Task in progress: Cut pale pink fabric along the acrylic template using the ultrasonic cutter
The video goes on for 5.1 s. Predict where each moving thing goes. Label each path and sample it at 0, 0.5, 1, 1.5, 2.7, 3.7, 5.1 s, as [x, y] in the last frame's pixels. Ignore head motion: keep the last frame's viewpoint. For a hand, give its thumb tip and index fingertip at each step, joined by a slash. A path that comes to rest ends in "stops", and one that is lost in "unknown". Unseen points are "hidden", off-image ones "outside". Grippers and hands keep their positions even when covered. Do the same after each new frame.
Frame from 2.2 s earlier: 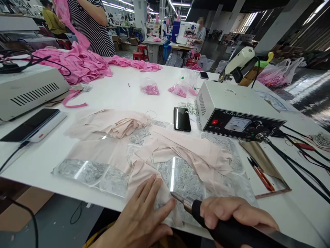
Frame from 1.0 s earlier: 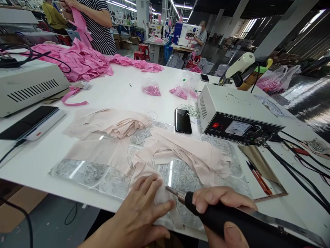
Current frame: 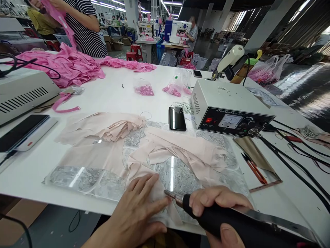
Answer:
black handheld ultrasonic cutter: [240, 224] [238, 223] [232, 213] [227, 211] [233, 208] [258, 228] [268, 230]
left hand: [167, 226]/[171, 199] [167, 233]/[170, 197] [166, 235]/[170, 198] [166, 236]/[170, 197] [163, 228]/[168, 196] [151, 208]/[159, 188] [145, 177]/[155, 176]
right hand: [228, 219]/[224, 208] [224, 216]/[222, 207] [217, 206]/[214, 196] [210, 202]/[209, 196] [198, 187]/[199, 182] [220, 199]/[218, 191] [234, 203]/[230, 193]

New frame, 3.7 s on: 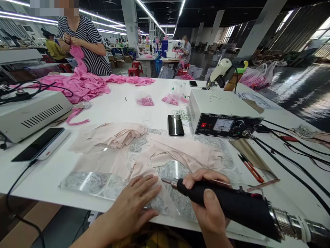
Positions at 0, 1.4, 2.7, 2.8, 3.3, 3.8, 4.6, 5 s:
black handheld ultrasonic cutter: [235, 205] [246, 209] outside outside outside outside outside outside
pale pink fabric piece: [152, 185] [149, 188] [167, 186] [168, 186] [166, 189] [160, 189] [158, 191] [159, 191]
left hand: [155, 208]/[161, 189] [148, 178]/[157, 178] [180, 187]/[185, 188] [180, 189]/[184, 192] [178, 187]/[182, 189] [178, 192]/[182, 196] [179, 198]/[184, 200] [176, 193]/[186, 200]
right hand: [207, 186]/[206, 181] [221, 191]/[218, 184] outside/[301, 246] outside outside/[280, 243] outside/[282, 243] outside/[276, 242] outside/[275, 241]

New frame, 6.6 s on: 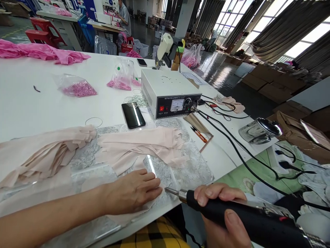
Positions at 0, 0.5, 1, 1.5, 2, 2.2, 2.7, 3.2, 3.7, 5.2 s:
black handheld ultrasonic cutter: [246, 219] [247, 220] [246, 217] [248, 217] [238, 208] [236, 207] [249, 213] [241, 211] [244, 211] [224, 191]
pale pink fabric piece: [133, 203] [133, 203] [132, 203] [133, 201] [133, 201] [133, 201] [134, 200] [142, 196] [142, 194] [140, 194]
right hand: [230, 207]/[224, 200] [231, 208]/[225, 198] [227, 206]/[222, 198] [232, 206]/[227, 196] [220, 199]/[217, 189] [218, 197]/[215, 190] [232, 202]/[226, 192] [229, 204]/[224, 196] [233, 205]/[227, 198] [207, 184]/[204, 177]

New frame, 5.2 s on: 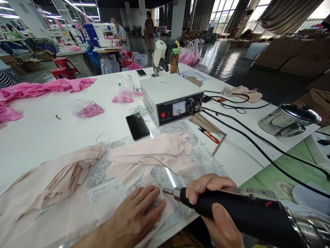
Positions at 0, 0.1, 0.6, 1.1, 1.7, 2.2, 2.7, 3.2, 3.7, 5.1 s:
black handheld ultrasonic cutter: [238, 211] [234, 209] [235, 210] [254, 235] [234, 220] [227, 216] [245, 239] outside outside hidden
pale pink fabric piece: [151, 209] [150, 209] [152, 210] [156, 217] [154, 218] [154, 216] [150, 220] [146, 223] [143, 226] [142, 224]
left hand: [156, 213]/[166, 203] [156, 213]/[166, 204] [157, 219]/[166, 208] [154, 217]/[163, 203] [155, 218]/[162, 205] [155, 218]/[162, 205] [147, 204]/[159, 194] [149, 202]/[155, 195] [149, 201]/[153, 195] [147, 205]/[150, 201]
right hand: [217, 201]/[212, 192] [212, 200]/[208, 190] [215, 202]/[211, 194] [229, 227]/[222, 212] [215, 211]/[211, 200] [205, 207]/[203, 200] [223, 230]/[211, 213] unknown

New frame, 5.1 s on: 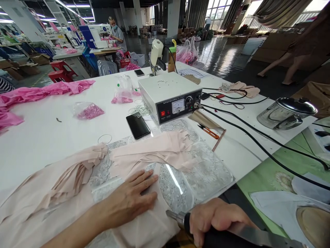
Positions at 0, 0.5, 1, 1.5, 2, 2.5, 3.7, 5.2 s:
black handheld ultrasonic cutter: hidden hidden [243, 237] [230, 222] [226, 218] [228, 214] [219, 191] [220, 178]
pale pink fabric piece: [147, 219] [148, 224] [150, 222] [149, 223] [149, 223] [150, 217] [151, 211] [148, 217]
left hand: [151, 202]/[154, 197] [157, 199]/[152, 202] [159, 199]/[154, 203] [160, 200]/[155, 201] [159, 200]/[155, 203] [159, 199]/[155, 200] [158, 198]/[155, 200] [154, 200]/[161, 190]

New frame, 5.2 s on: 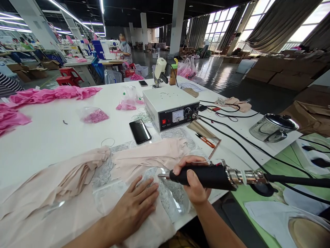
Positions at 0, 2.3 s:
black handheld ultrasonic cutter: [212, 177] [173, 231]
pale pink fabric piece: [147, 219] outside
left hand: [153, 202]/[160, 193] outside

